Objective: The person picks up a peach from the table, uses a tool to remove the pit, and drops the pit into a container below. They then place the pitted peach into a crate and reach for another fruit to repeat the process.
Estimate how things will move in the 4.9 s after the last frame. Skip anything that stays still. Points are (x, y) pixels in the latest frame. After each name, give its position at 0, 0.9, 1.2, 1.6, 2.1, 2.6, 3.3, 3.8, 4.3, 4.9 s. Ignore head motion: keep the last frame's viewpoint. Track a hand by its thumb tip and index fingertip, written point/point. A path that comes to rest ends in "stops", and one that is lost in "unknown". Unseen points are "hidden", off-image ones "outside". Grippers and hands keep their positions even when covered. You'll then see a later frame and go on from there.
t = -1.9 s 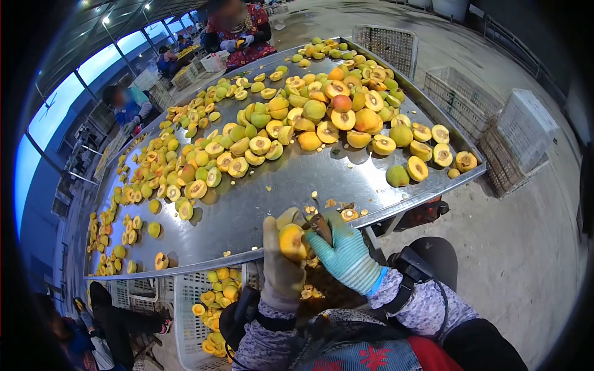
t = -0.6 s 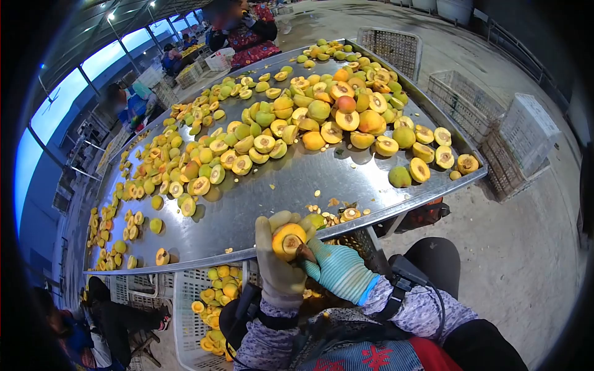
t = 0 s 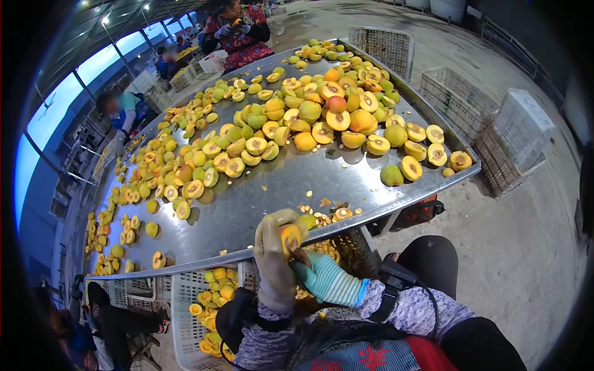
pitting knife: (300, 255) (304, 269) (305, 267) (306, 273) (308, 269) (308, 277) (326, 256) (305, 272) (295, 281) hidden
yellow peach half: (290, 239) (295, 254) (294, 253) (295, 256) (298, 252) (303, 259) (252, 259) (201, 291) (268, 299) hidden
left hand: (294, 232)/(289, 219) (319, 263)/(279, 226) (287, 246)/(292, 224) (274, 231)/(305, 243) (271, 228)/(304, 238) (278, 245)/(307, 248) (220, 241)/(247, 235) (176, 286)/(190, 275) (274, 291)/(275, 274) (422, 146)/(420, 119)
right hand: (293, 268)/(291, 264) (298, 283)/(305, 279) (303, 276)/(309, 268) (300, 285)/(305, 284) (302, 282)/(306, 288) (298, 287)/(306, 288) (329, 265)/(337, 258) (299, 282)/(304, 274) (290, 298)/(287, 282) (367, 286)/(371, 280)

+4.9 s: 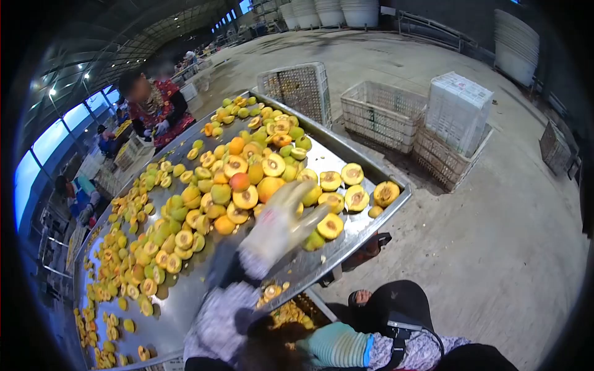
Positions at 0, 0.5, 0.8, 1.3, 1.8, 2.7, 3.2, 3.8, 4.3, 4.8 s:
pitting knife: hidden hidden hidden (234, 326) (222, 331) (227, 347) (234, 352) (231, 356) (269, 343) (250, 358)
yellow peach half: hidden hidden (243, 298) (207, 316) (192, 335) (208, 338) (215, 342) (215, 342) (187, 359) hidden
orange-yellow peach half: hidden hidden (217, 313) (180, 328) stops
red peach half: (239, 183) (210, 225) (182, 291) (172, 307) stops
left hand: (321, 214)/(311, 184) (276, 211)/(269, 197) (225, 264)/(221, 258) (182, 309)/(191, 295) (165, 331)/(167, 313) (171, 337)/(195, 324) (182, 330)/(210, 332) (178, 330)/(207, 327) (161, 355)/(168, 342) (182, 324)/(163, 318)
right hand: (305, 357)/(310, 349) (300, 347)/(305, 340) (301, 359)/(299, 350) (226, 342)/(234, 320) (218, 341)/(224, 329) (225, 357)/(230, 345) (232, 364)/(234, 357) outside (274, 348)/(278, 338) (255, 367)/(261, 353)

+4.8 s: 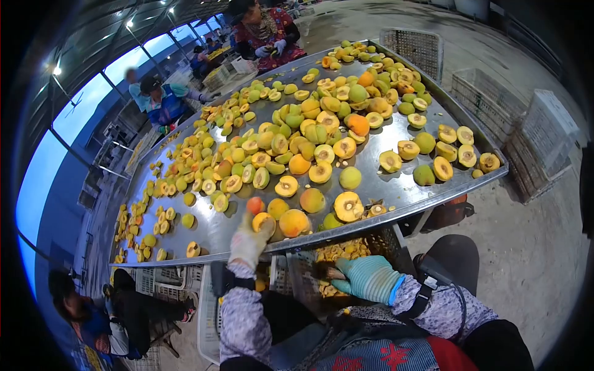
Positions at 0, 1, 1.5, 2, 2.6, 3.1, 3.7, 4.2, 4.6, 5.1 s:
pitting knife: (332, 273) (322, 241) (317, 247) (312, 252) (324, 256) (329, 262) (323, 277) (351, 252) (308, 265) (332, 269)
orange-yellow peach half: (264, 224) (304, 233) (308, 233) (303, 235) (312, 244) (319, 249) (319, 256) (235, 283) (294, 280) (309, 277)
left hand: (266, 222)/(244, 213) (315, 229)/(291, 213) (306, 226)/(289, 211) (269, 223)/(298, 221) (289, 217)/(314, 225) (300, 218)/(327, 231) (284, 224)/(314, 238) (209, 267)/(229, 258) (293, 272)/(275, 248) (301, 262)/(277, 245)
right hand: (334, 283)/(344, 270) (320, 250)/(326, 239) (317, 257)/(320, 254) (312, 268)/(314, 262) (322, 269)/(328, 282) (324, 270)/(337, 288) (320, 295)/(311, 278) (350, 259)/(360, 252) (301, 278)/(302, 257) (329, 282)/(337, 266)

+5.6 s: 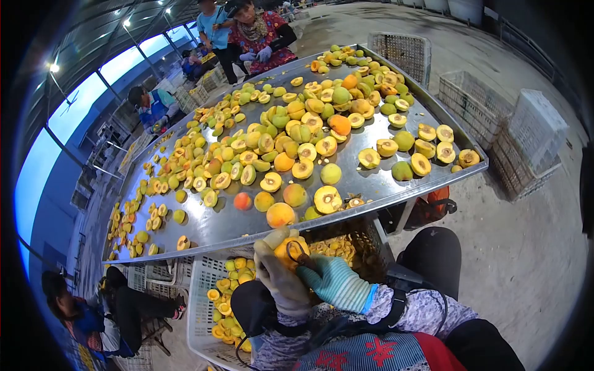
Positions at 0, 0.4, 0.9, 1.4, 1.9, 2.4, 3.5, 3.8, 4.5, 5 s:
pitting knife: (303, 258) (299, 255) (322, 264) (322, 247) (306, 230) (307, 233) (308, 249) (312, 244) (306, 255) (310, 259)
orange-yellow peach half: (291, 251) (291, 251) (221, 286) hidden hidden hidden hidden hidden hidden hidden
large orange peach half: (280, 215) (280, 215) (280, 215) (279, 209) (286, 222) (294, 223) (299, 235) (303, 228) (300, 240) (307, 243)
left hand: (272, 246)/(272, 231) (279, 246)/(277, 233) (199, 266)/(211, 275) (291, 205)/(276, 193) (260, 205)/(282, 197) (290, 214)/(285, 196) (271, 213)/(292, 211) (274, 210)/(301, 208) (273, 217)/(295, 218) (279, 218)/(304, 226)
right hand: (299, 270)/(299, 261) (304, 268)/(301, 285) (328, 275)/(342, 267) (323, 256)/(329, 246) (303, 241)/(311, 229) (307, 245)/(314, 223) (300, 259)/(305, 250) (306, 253)/(310, 249) (299, 266)/(308, 281) (300, 271)/(304, 268)

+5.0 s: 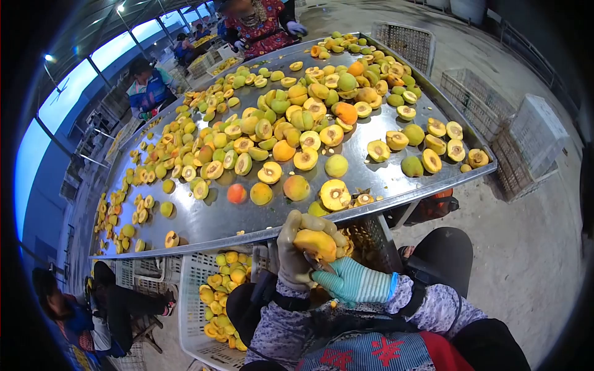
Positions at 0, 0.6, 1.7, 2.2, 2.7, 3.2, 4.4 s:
pitting knife: (320, 263) (327, 272) (347, 260) (331, 259) (334, 231) (320, 239) (320, 264)
large orange peach half: (316, 245) (326, 251) (268, 242) hidden hidden hidden hidden
blushed yellow-green peach half: (296, 187) (296, 187) (296, 187) (296, 187) (292, 206) (304, 227) (309, 248)
left hand: (288, 219)/(317, 228) (304, 218)/(339, 234) (238, 238)/(260, 222) (269, 201)/(261, 189) (289, 194)/(293, 182) (278, 203)/(305, 199) (281, 224)/(305, 230)
right hand: (309, 277)/(312, 272) (320, 296)/(318, 296) (342, 271)/(353, 262) (331, 268)/(341, 257) (327, 242)/(336, 227) (317, 251)/(325, 239) (319, 279)/(315, 270)

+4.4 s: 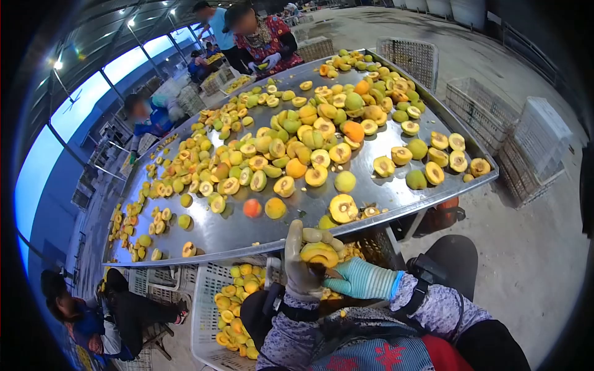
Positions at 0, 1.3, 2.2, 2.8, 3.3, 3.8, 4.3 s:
pitting knife: (329, 272) (362, 249) (321, 247) (317, 255) (324, 265) (328, 262) (333, 262)
large yellow peach half: (343, 208) (347, 202) (308, 235) (308, 241) (318, 244) (324, 243) (324, 243)
left hand: (292, 233)/(314, 239) (358, 208)/(344, 197) (279, 219)/(301, 214) (281, 219)/(312, 224) (301, 219)/(324, 231) (308, 222)/(326, 228) (294, 227)/(323, 228)
right hand: (327, 285)/(324, 278) (364, 260)/(370, 252) (316, 256)/(318, 250) (312, 270)/(312, 275) (320, 276)/(326, 280) (324, 271)/(331, 282) (328, 273)/(330, 279)

